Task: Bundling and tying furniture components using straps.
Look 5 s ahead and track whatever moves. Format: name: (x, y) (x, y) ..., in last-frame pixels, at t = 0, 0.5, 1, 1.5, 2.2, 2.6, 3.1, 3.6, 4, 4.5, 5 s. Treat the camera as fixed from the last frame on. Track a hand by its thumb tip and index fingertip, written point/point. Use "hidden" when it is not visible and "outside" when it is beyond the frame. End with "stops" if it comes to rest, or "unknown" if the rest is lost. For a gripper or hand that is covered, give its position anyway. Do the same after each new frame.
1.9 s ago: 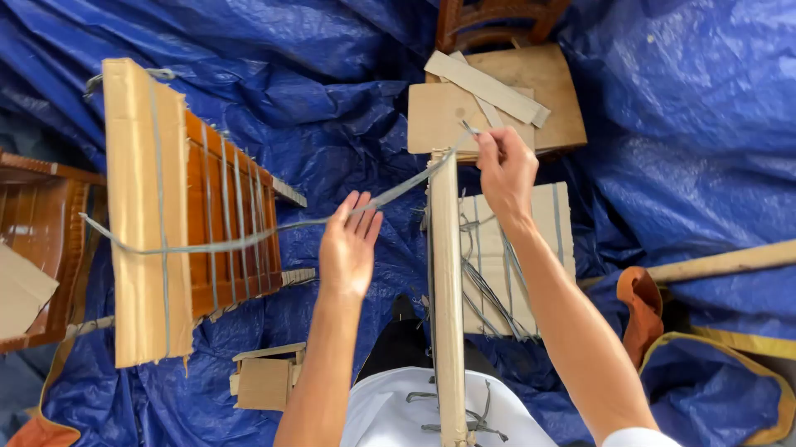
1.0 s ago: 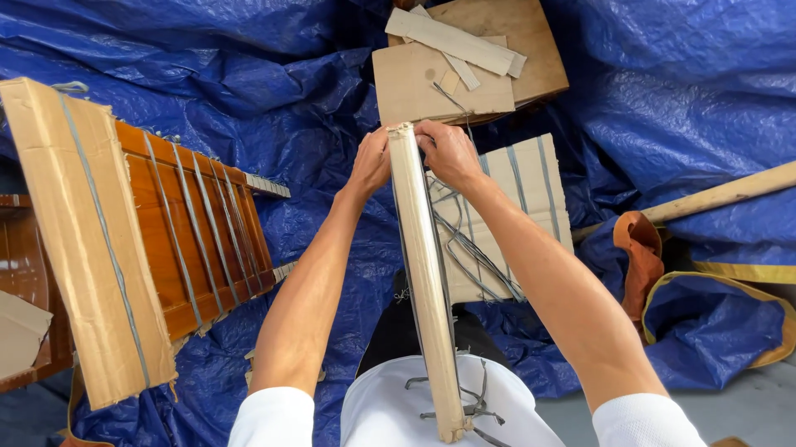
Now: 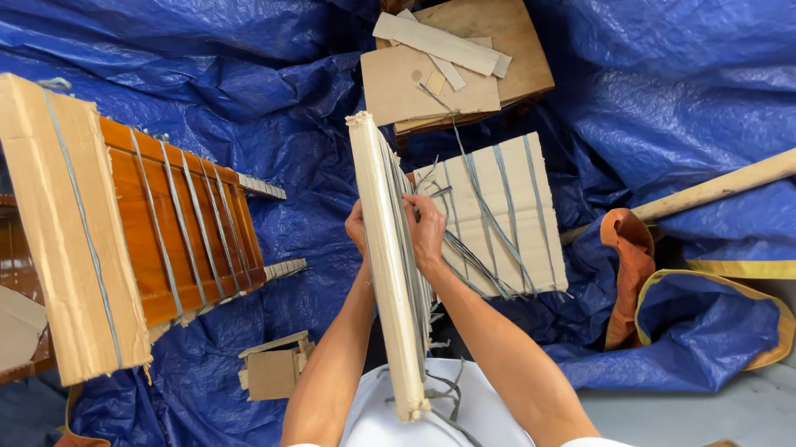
grey plastic strap: (400, 186) (395, 224) (365, 290) (380, 370) (390, 375) (391, 379) (394, 381) (397, 375) (394, 376) (398, 377) (391, 384)
left hand: (381, 201)/(382, 199) (371, 263)/(375, 264) (368, 316)/(371, 305) (369, 363)/(371, 353) (379, 387)/(380, 383) (390, 376)/(391, 371) (400, 367)/(410, 365) (403, 372)/(411, 369) (402, 373)/(410, 368) (401, 371)/(405, 368) (400, 377)/(399, 371)
right hand: (406, 200)/(405, 194) (399, 263)/(396, 256) (403, 308)/(403, 305) (399, 353)/(403, 347) (402, 368)/(405, 360) (401, 378)/(403, 372) (402, 392)/(402, 389) (416, 369)/(405, 371) (414, 368)/(404, 361) (408, 380)/(409, 371) (398, 386)/(399, 377)

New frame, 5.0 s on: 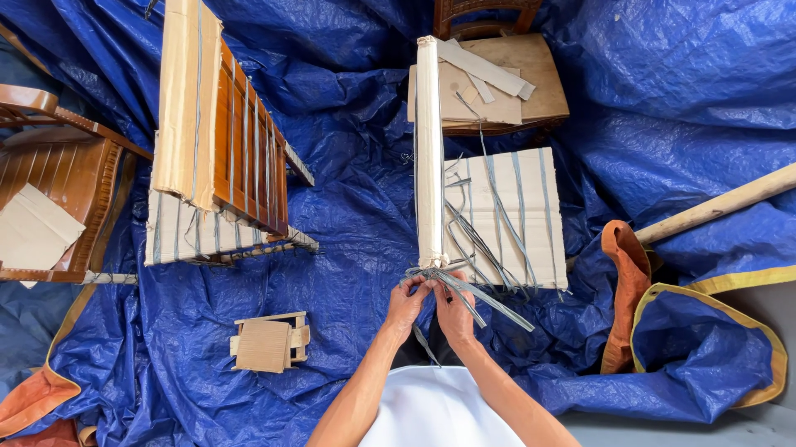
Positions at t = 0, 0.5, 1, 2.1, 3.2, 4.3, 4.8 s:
right hand: (434, 282)/(434, 276) (434, 277)/(439, 278) (435, 278)/(439, 276) (433, 277)/(429, 283) (438, 279)/(439, 281) (441, 276)/(438, 282) (452, 277)/(451, 285)

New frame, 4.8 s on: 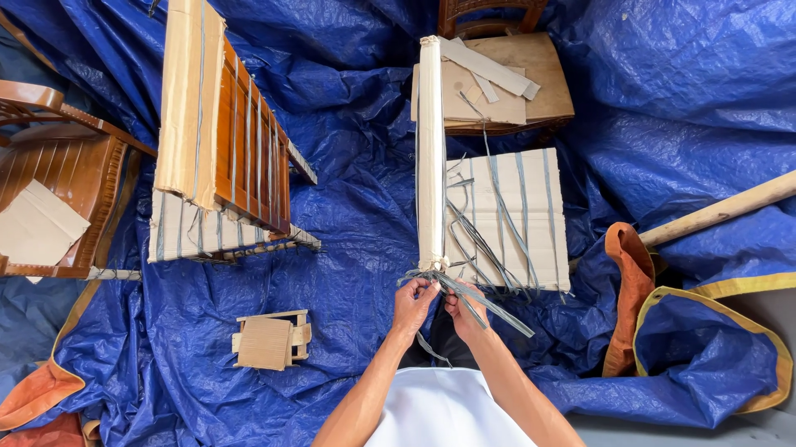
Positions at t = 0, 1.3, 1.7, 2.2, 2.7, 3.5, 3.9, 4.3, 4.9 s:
left hand: (439, 284)/(436, 289) (436, 283)/(425, 286) (431, 282)/(419, 281) (418, 272)/(413, 272) (419, 272)/(414, 268) (436, 277)/(435, 275) stops
right hand: (457, 278)/(455, 286) (443, 286)/(447, 290) (447, 283)/(450, 285) (453, 275)/(457, 282) (451, 271)/(455, 278) (440, 287)/(436, 294) (443, 284)/(441, 285) (440, 282)/(438, 285) (441, 284)/(444, 280)

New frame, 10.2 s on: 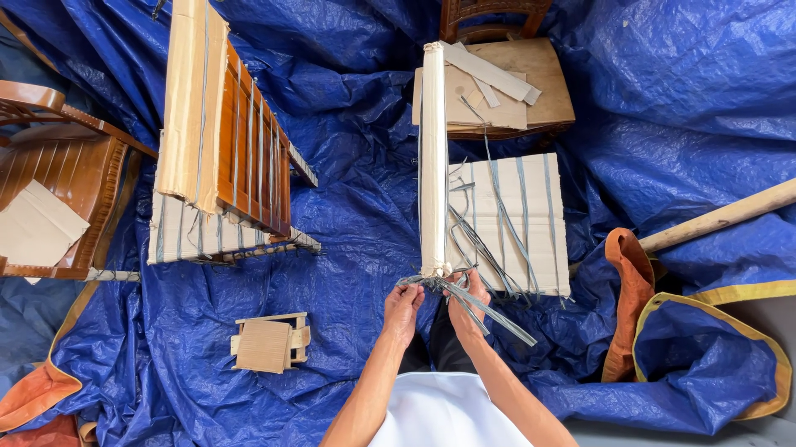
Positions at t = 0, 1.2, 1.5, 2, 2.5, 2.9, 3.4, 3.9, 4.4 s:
grey plastic strap: (499, 202) (499, 202) (499, 202) (499, 202) (490, 193) (508, 181) (524, 169) (448, 135) (426, 135)
left hand: (415, 282)/(415, 282) (398, 300)/(401, 298) (379, 332)/(379, 332) (399, 357)/(398, 357) (408, 370)/(404, 370) (416, 353)/(414, 354) (397, 356)/(395, 354) (389, 176)/(388, 173) (419, 137)/(420, 131)
right hand: (454, 277)/(455, 275) (507, 287)/(503, 292) (515, 314)/(512, 318) (507, 271)/(506, 272) (503, 259)/(511, 254) (509, 247)/(518, 245) (514, 232)/(514, 233) (442, 142)/(443, 137) (438, 150)/(435, 147)

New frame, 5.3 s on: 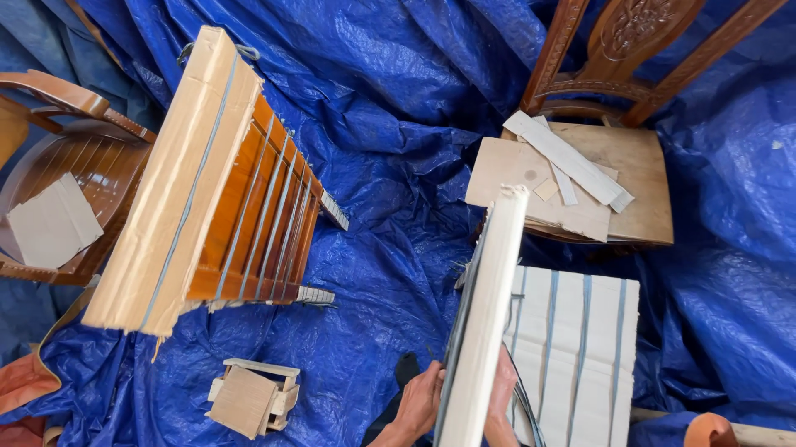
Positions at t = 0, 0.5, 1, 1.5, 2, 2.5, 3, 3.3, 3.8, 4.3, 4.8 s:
grey plastic strap: (460, 317) (424, 396) outside outside outside outside outside outside outside stops
left hand: (443, 371)/(442, 376) (420, 413)/(421, 420) (423, 443)/outside outside outside outside outside outside outside outside outside
right hand: (462, 384)/(477, 375) (460, 428)/(458, 433) outside outside outside outside outside outside outside outside outside

